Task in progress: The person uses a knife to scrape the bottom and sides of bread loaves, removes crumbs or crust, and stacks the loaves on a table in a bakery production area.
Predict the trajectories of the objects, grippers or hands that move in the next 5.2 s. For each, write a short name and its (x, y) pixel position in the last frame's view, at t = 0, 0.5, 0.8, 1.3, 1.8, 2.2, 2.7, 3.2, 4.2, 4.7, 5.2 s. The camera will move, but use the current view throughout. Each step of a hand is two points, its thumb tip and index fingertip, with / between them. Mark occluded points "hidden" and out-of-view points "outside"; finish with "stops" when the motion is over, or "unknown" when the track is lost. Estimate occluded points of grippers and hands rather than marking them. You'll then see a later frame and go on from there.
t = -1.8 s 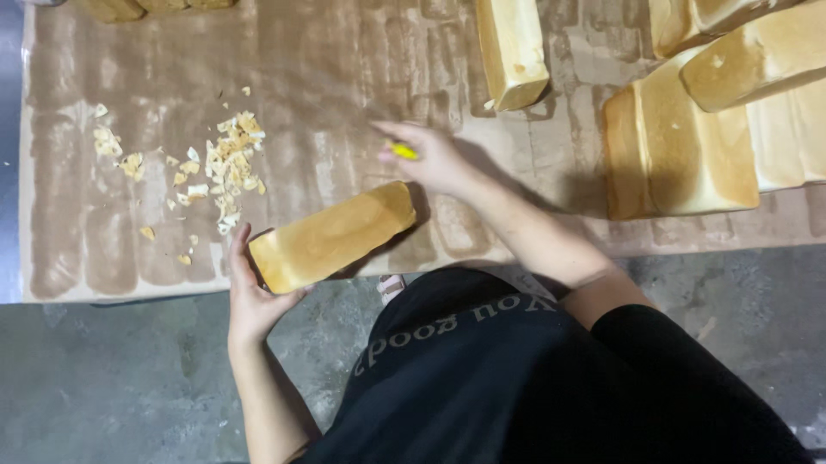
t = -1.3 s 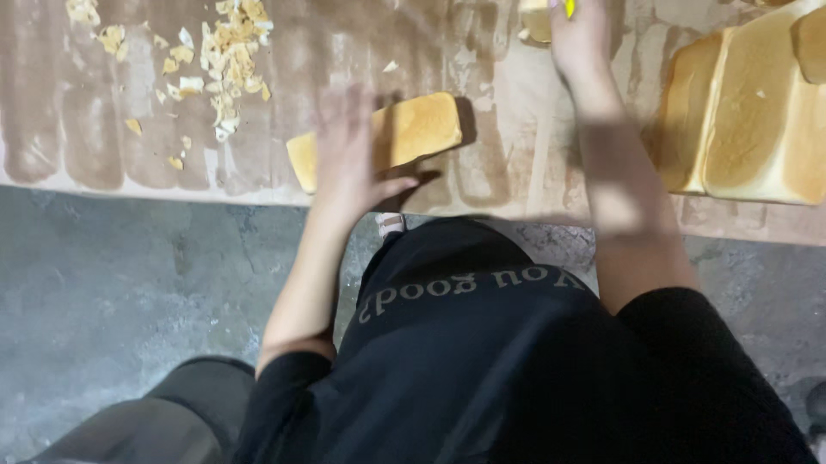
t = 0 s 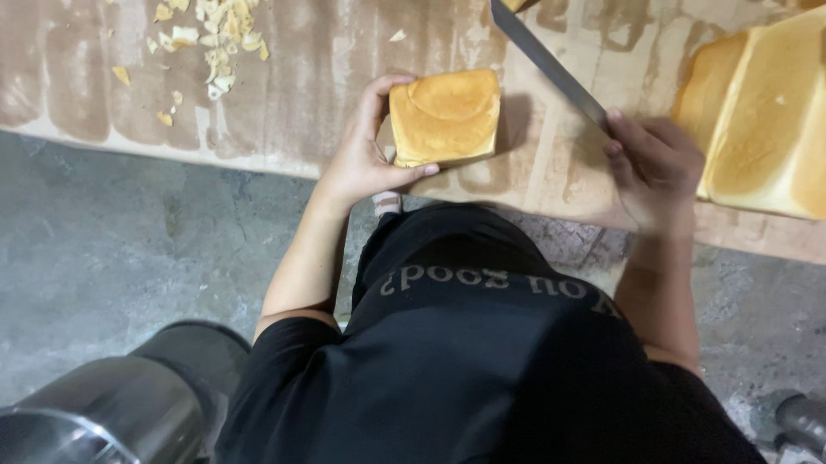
long golden bread loaf: (445, 117) (322, 112) (315, 112) (322, 115) (318, 118) (322, 121) (323, 115) (377, 53) outside outside outside
knife with yellow and green handle: (581, 98) (509, 105) (456, 115) (438, 116) (437, 121) (426, 130) (483, 86) (457, 81) stops
left hand: (433, 168)/(401, 77) (326, 143)/(266, 113) (412, 149)/(376, 93) (397, 119)/(344, 73) (296, 88)/(289, 82) (317, 94)/(309, 86) (387, 152)/(378, 66) (290, 41)/outside (803, 203)/outside (802, 166)/outside (789, 174)/outside
right hand: (605, 133)/(611, 109) (509, 137)/(503, 119) (492, 140)/(483, 115) (467, 145)/(455, 119) (467, 143)/(454, 118) (465, 153)/(453, 129) (487, 119)/(489, 84) (421, 196)/(407, 142) outside outside outside

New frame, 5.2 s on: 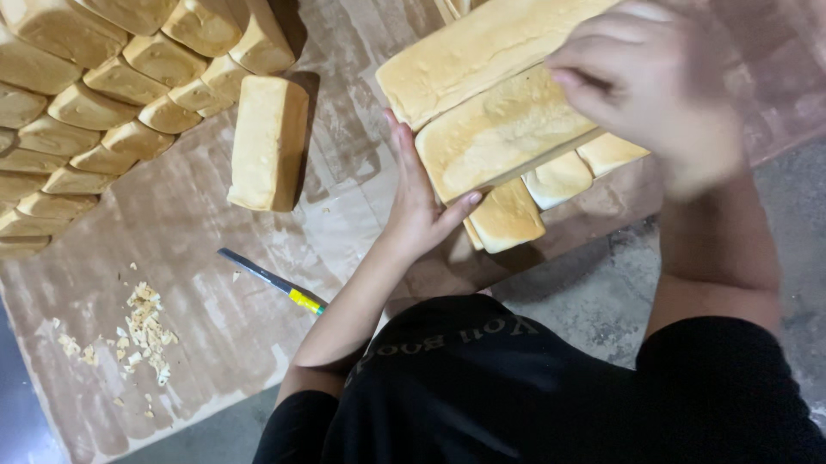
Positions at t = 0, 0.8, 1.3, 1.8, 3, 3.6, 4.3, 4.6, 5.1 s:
long golden bread loaf: (523, 131) (429, 170) stops
shorter golden bread loaf: (268, 143) (268, 143) (268, 143) (268, 143) (268, 143) (266, 115) (220, 256) (218, 346) (217, 329)
knife with yellow and green handle: (280, 285) (280, 285) (280, 285) (280, 285) (280, 285) (280, 285) (280, 285) (280, 285) (256, 284)
left hand: (478, 196)/(396, 126) (317, 294)/(254, 268) (312, 296)/(266, 275) (229, 287)/(230, 278) (248, 275)/(241, 275) (218, 297)/(190, 275) (245, 304)/(150, 263) (261, 359)/(206, 311) (258, 342)/(200, 304)
right hand: (580, 68)/(576, 60) (528, 83)/(530, 92) (239, 311)/(234, 309) (223, 293)/(240, 286) (234, 277)/(246, 265) (273, 197)/(247, 154) (215, 239)/(201, 208) (288, 259)/(286, 244) (318, 253)/(310, 243)

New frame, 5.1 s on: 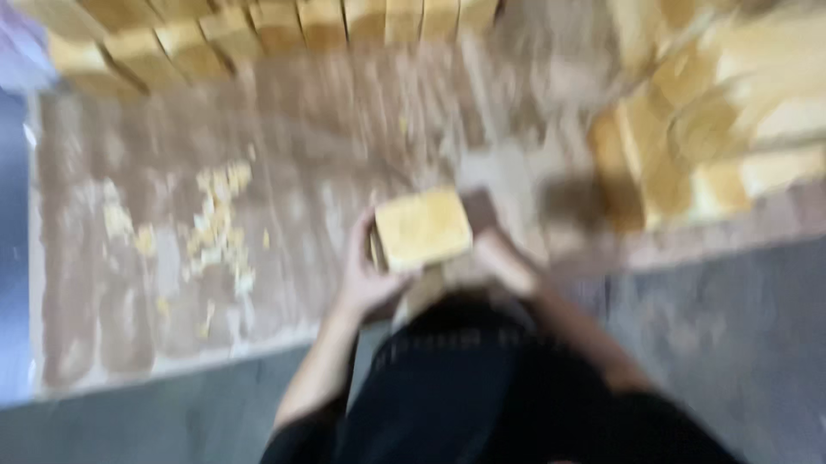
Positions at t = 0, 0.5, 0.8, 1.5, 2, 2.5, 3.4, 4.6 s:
knife with yellow and green handle: (470, 222) (508, 166) (450, 251) (469, 204) (483, 218) stops
left hand: (423, 272)/(382, 211) (429, 262)/(400, 201) (427, 268)/(396, 202) (417, 264)/(387, 202) (396, 217)/(355, 138) (519, 99)/outside (463, 110)/(450, 36) (437, 250)/(407, 179)
right hand: (459, 231)/(453, 220) (525, 191)/(521, 165) (508, 264)/(489, 251) (511, 227)/(501, 212) (537, 191)/(540, 185) (737, 89)/(720, 112) (740, 78)/(721, 106) (773, 66)/(825, 17)

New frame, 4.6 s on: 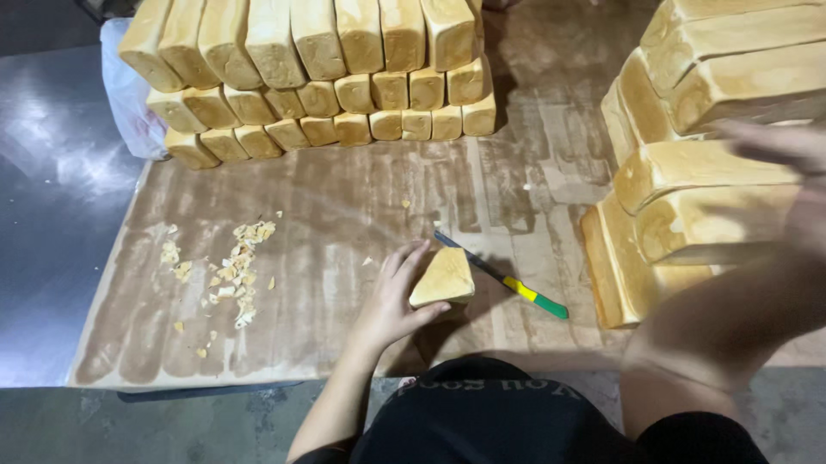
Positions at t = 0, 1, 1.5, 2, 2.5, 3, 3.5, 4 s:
shorter golden bread loaf: (441, 280) (445, 284) (445, 284) (445, 284) (445, 284) (443, 282) (447, 285) (456, 287)
knife with yellow and green handle: (501, 277) (495, 265) (619, 195) (624, 201) (602, 216) (569, 200) (803, 265) (497, 253)
left hand: (449, 305)/(426, 239) (407, 331)/(379, 290) outside outside/(398, 449) (419, 367)/(420, 347) (446, 312)/(415, 249) (443, 314)/(416, 253) (449, 322)/(427, 256)
right hand: (727, 166)/(761, 132) (523, 302)/(515, 268) (596, 233)/(602, 204) (596, 243)/(595, 212) (576, 257)/(575, 223) (556, 243)/(566, 207) (770, 292)/(747, 276) (523, 283)/(521, 253)

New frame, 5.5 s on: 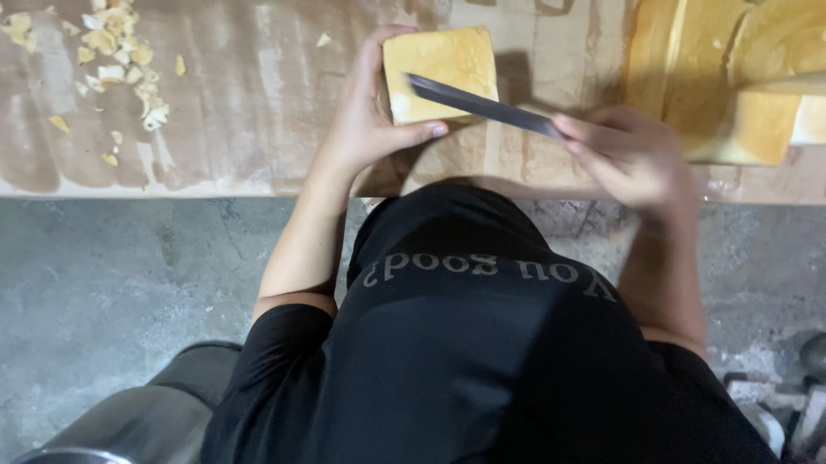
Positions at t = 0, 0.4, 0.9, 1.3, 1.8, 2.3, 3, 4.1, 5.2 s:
shorter golden bread loaf: (440, 75) (447, 81) (457, 79) (426, 78) (427, 96) (425, 96) (343, 125) (338, 119) (394, 18)
knife with yellow and green handle: (523, 119) (559, 106) outside (409, 62) (455, 12) (455, 55) outside (528, 68) (525, 61)
left hand: (447, 129)/(409, 29) (448, 133)/(412, 37) (458, 130)/(415, 33) (439, 129)/(384, 45) (444, 138)/(389, 55) (442, 149)/(390, 64) (325, 180)/(271, 113) (288, 114)/(247, 74) (405, 89)/outside
right hand: (566, 138)/(555, 121) (584, 116)/(584, 99) (503, 25)/(509, 14) (477, 92)/(474, 49) (520, 49)/(506, 6) (540, 90)/(528, 73) outside (534, 100)/(526, 87) (517, 88)/(508, 84)

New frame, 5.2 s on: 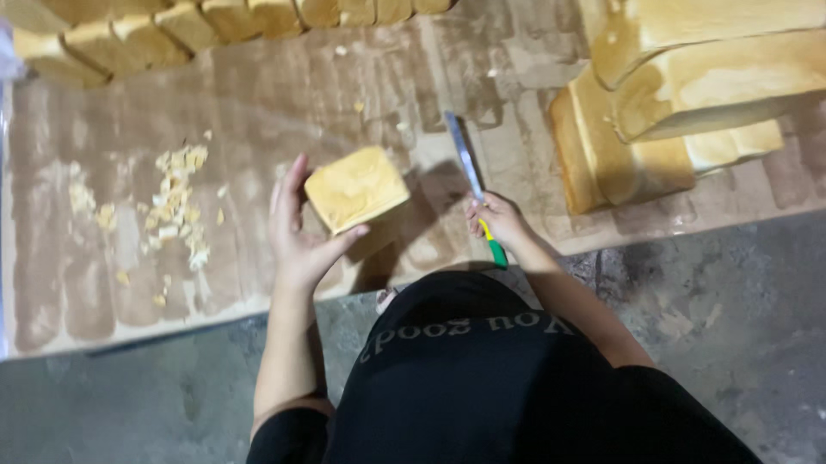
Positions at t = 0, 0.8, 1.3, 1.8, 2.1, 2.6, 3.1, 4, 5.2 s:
shorter golden bread loaf: (356, 191) (391, 208) (389, 208) (376, 207) (384, 217) (377, 210) (368, 226) (373, 253) (386, 255)
knife with yellow and green handle: (474, 187) (429, 232) (428, 211) (424, 211) (477, 191) (443, 150) (441, 139) (417, 241) (425, 248)
left hand: (373, 231)/(307, 164) (400, 242)/(344, 184) (395, 243)/(353, 195) (388, 247)/(347, 200) (392, 244)/(347, 194) (392, 246)/(339, 206) (373, 252)/(325, 225) (379, 260)/(343, 233) (375, 259)/(343, 227)
right hand: (474, 207)/(467, 205) (460, 237)/(445, 226) (459, 214)/(447, 203) (480, 224)/(468, 210) (490, 211)/(483, 187) (428, 189)/(423, 177) (424, 170)/(424, 171) (442, 251)/(431, 236) (451, 259)/(439, 245)

